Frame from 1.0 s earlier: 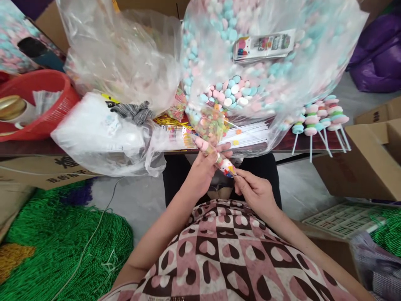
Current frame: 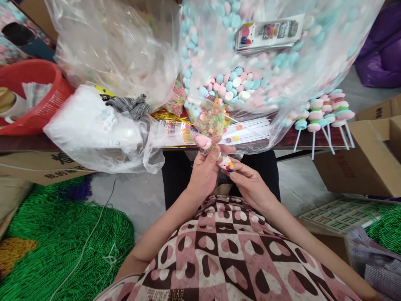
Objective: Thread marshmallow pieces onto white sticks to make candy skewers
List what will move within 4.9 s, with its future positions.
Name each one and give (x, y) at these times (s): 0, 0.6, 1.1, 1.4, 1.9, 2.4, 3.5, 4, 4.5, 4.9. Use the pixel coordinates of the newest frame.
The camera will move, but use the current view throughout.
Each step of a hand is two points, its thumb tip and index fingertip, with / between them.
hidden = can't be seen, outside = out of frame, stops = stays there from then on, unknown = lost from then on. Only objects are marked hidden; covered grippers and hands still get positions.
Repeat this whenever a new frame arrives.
marshmallow skewer in printed clear wrapper: (214, 153) (199, 147) (210, 153) (213, 153) (214, 153) (211, 152) (207, 149) (212, 150) (205, 150) (205, 150)
left hand: (221, 146)/(221, 141) (195, 135)/(202, 133) (208, 141)/(217, 139) (210, 140)/(218, 138) (211, 141)/(219, 139) (205, 139)/(211, 134) (208, 146)/(214, 142) (216, 151)/(221, 142) (206, 148)/(212, 141) (207, 143)/(213, 142)
right hand: (231, 174)/(230, 167) (234, 169)/(231, 168) (226, 173)/(225, 164) (230, 165)/(227, 161) (232, 166)/(229, 168) (229, 170)/(224, 166) (232, 167)/(228, 166) (228, 166)/(223, 162) (230, 164)/(225, 165) (226, 171)/(222, 171)

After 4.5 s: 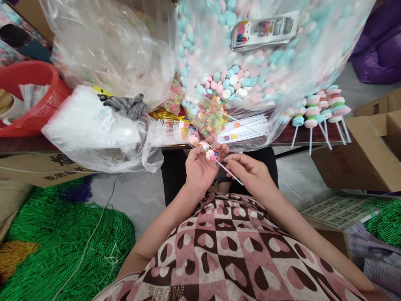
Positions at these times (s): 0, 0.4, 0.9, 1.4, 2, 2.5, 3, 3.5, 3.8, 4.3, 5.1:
left hand: (204, 145)/(210, 138) (205, 141)/(211, 139) (202, 139)/(210, 137) (202, 146)/(204, 144) (204, 148)/(205, 146) (207, 146)/(211, 147) (203, 137)/(207, 136) (211, 140)/(212, 136) (205, 139)/(209, 138) (209, 141)/(213, 143) (205, 141)/(208, 140)
right hand: (228, 161)/(224, 162) (225, 168)/(220, 168) (226, 165)/(219, 162) (224, 165)/(215, 165) (225, 166)/(222, 166) (224, 166)/(224, 169) (224, 170)/(217, 167) (224, 169)/(220, 167) (224, 168)/(223, 171) (221, 169)/(221, 171) (228, 162)/(230, 167)

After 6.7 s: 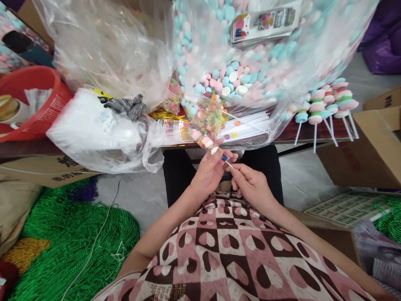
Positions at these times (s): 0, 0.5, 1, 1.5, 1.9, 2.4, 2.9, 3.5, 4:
marshmallow skewer in printed clear wrapper: (206, 142) (210, 136) (211, 135) (210, 138) (208, 136) (232, 148) (222, 145) (151, 135) (149, 137)
left hand: (223, 149)/(226, 144) (226, 151)/(225, 163) (221, 150)/(224, 162) (229, 144)/(227, 136) (227, 146)/(234, 146) (243, 164)/(241, 180) (218, 159)/(225, 173) (157, 144)/(169, 149) (156, 146)/(167, 150)
right hand: (231, 169)/(225, 171) (234, 170)/(225, 171) (231, 165)/(225, 171) (228, 168)/(224, 175) (225, 170)/(225, 182) (236, 148)/(217, 144) (218, 151)/(214, 143) (181, 120)/(181, 123) (186, 117)/(187, 120)

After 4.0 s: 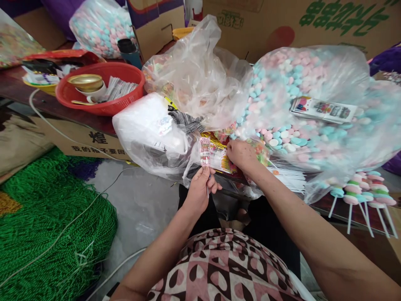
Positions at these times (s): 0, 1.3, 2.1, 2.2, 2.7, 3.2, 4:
marshmallow skewer in printed clear wrapper: (205, 154) (239, 156) (273, 177) (279, 179) (265, 168) (262, 185) (253, 199)
gold twist tie: hidden (238, 172) (254, 197) (259, 200) (256, 188) hidden hidden
right hand: (231, 147)/(229, 148) (244, 175)/(235, 172) (260, 192)/(253, 183) (264, 195)/(253, 186) (261, 184)/(256, 188) (269, 188)/(265, 193) (279, 187)/(274, 190)

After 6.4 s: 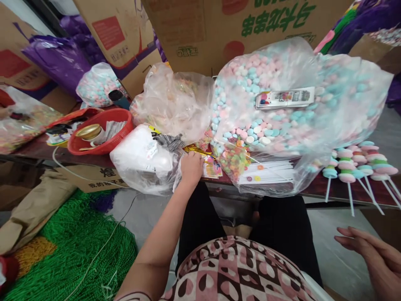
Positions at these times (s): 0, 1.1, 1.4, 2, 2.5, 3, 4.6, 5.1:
printed clear wrapper sleeve: (210, 167) (219, 170) (231, 169) (249, 188) (253, 192) (254, 196) (250, 186) (251, 190)
left hand: (202, 158)/(200, 159) (212, 163)/(212, 167) (227, 169)/(227, 169) (244, 187)/(240, 191) (246, 184)/(241, 193) (248, 188)/(245, 190) (243, 183)/(239, 188) (241, 187)/(239, 192)
right hand: (351, 236)/(346, 227) (236, 182)/(234, 175) (234, 170)/(235, 172) (260, 184)/(266, 195) (265, 185)/(263, 199) (268, 183)/(270, 197) unknown

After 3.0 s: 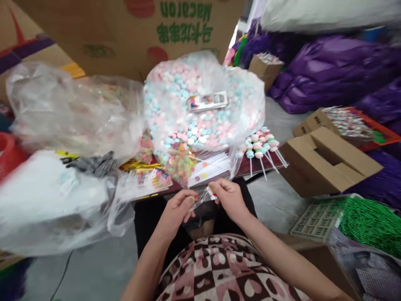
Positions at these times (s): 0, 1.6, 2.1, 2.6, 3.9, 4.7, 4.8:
printed clear wrapper sleeve: (204, 197) (200, 188) (202, 192) (202, 191) (221, 195) (215, 217) (216, 217)
pastel marshmallow skewer: hidden (278, 132) (275, 125) (282, 127) (208, 175) (205, 180) (205, 180)
left hand: (195, 193)/(196, 194) (190, 190)/(190, 195) (191, 193)/(192, 198) (191, 192)/(191, 198) (223, 178)/(217, 178) (215, 189)/(211, 187) (214, 188)/(211, 186)

